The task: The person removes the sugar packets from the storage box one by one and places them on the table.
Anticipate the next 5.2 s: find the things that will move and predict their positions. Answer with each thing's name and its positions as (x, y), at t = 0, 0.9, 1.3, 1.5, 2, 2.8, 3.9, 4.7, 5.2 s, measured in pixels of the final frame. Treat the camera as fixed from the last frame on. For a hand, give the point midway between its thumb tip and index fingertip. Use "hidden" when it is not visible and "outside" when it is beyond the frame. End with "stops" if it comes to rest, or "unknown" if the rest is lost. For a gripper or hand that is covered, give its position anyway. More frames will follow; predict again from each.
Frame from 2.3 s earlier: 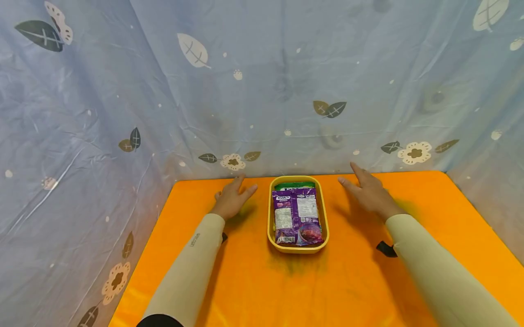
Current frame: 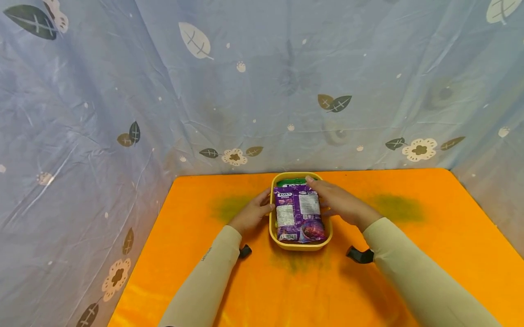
purple candy packet: (299, 214) (294, 215) (294, 215) (295, 215) (296, 213) (302, 205) (325, 197) (347, 193) (357, 191)
right hand: (311, 181) (295, 209) (293, 215) (294, 214) (298, 211) (306, 200) (329, 191) (352, 187) (365, 184)

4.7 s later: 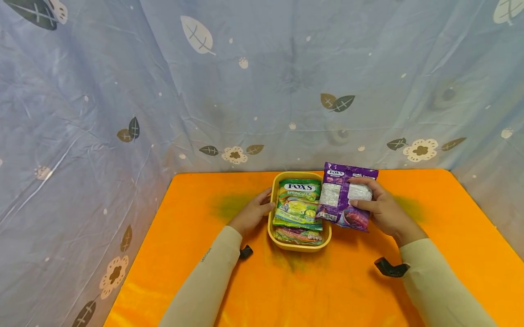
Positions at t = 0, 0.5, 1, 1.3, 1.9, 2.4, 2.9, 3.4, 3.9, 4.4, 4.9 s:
purple candy packet: (347, 196) (358, 195) (363, 197) (358, 202) (353, 201) stops
right hand: (353, 190) (366, 188) (370, 189) (364, 194) (358, 195) (365, 190) (374, 184) (369, 178) (356, 174) (342, 177) (326, 181)

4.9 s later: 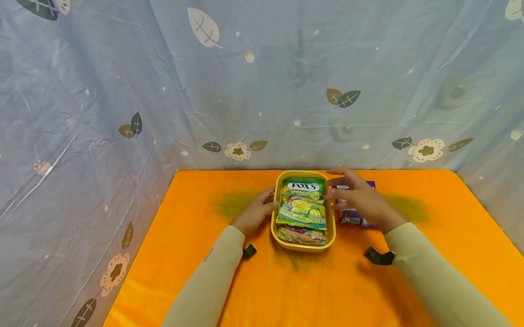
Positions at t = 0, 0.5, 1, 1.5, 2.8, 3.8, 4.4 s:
right hand: (331, 180) (315, 187) (312, 176) (317, 175) (306, 187) (299, 194) (299, 192)

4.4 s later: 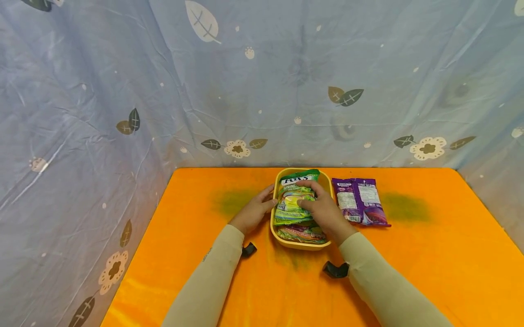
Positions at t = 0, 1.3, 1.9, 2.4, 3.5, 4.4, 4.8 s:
green Fox's candy packet: (297, 197) (299, 193) (306, 190) (311, 188) (334, 184) (357, 185) (368, 186)
right hand: (299, 191) (303, 190) (311, 186) (317, 184) (343, 178) (366, 180) (379, 180)

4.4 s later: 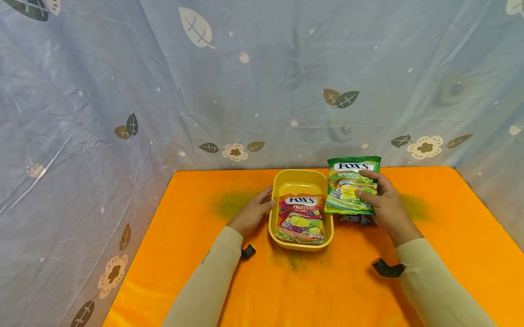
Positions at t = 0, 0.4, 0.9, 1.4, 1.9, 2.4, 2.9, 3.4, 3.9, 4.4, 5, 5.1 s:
green Fox's candy packet: (353, 185) (365, 186) (377, 190) (390, 191) (400, 195) (404, 202) stops
right hand: (362, 180) (375, 179) (389, 184) (402, 185) (412, 189) (415, 194) (414, 197) (424, 195) (429, 188) (409, 182) (373, 176) (367, 177)

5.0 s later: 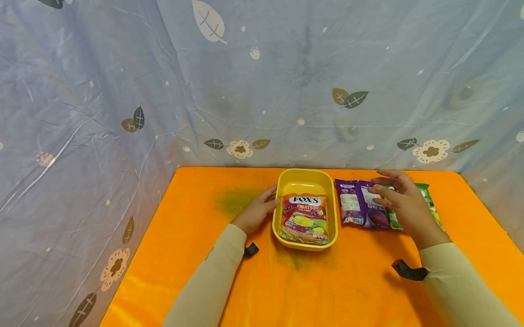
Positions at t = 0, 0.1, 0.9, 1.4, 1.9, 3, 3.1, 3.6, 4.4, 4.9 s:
right hand: (380, 178) (374, 179) (334, 188) (318, 194) (304, 202) (303, 200) (302, 200) (298, 204) stops

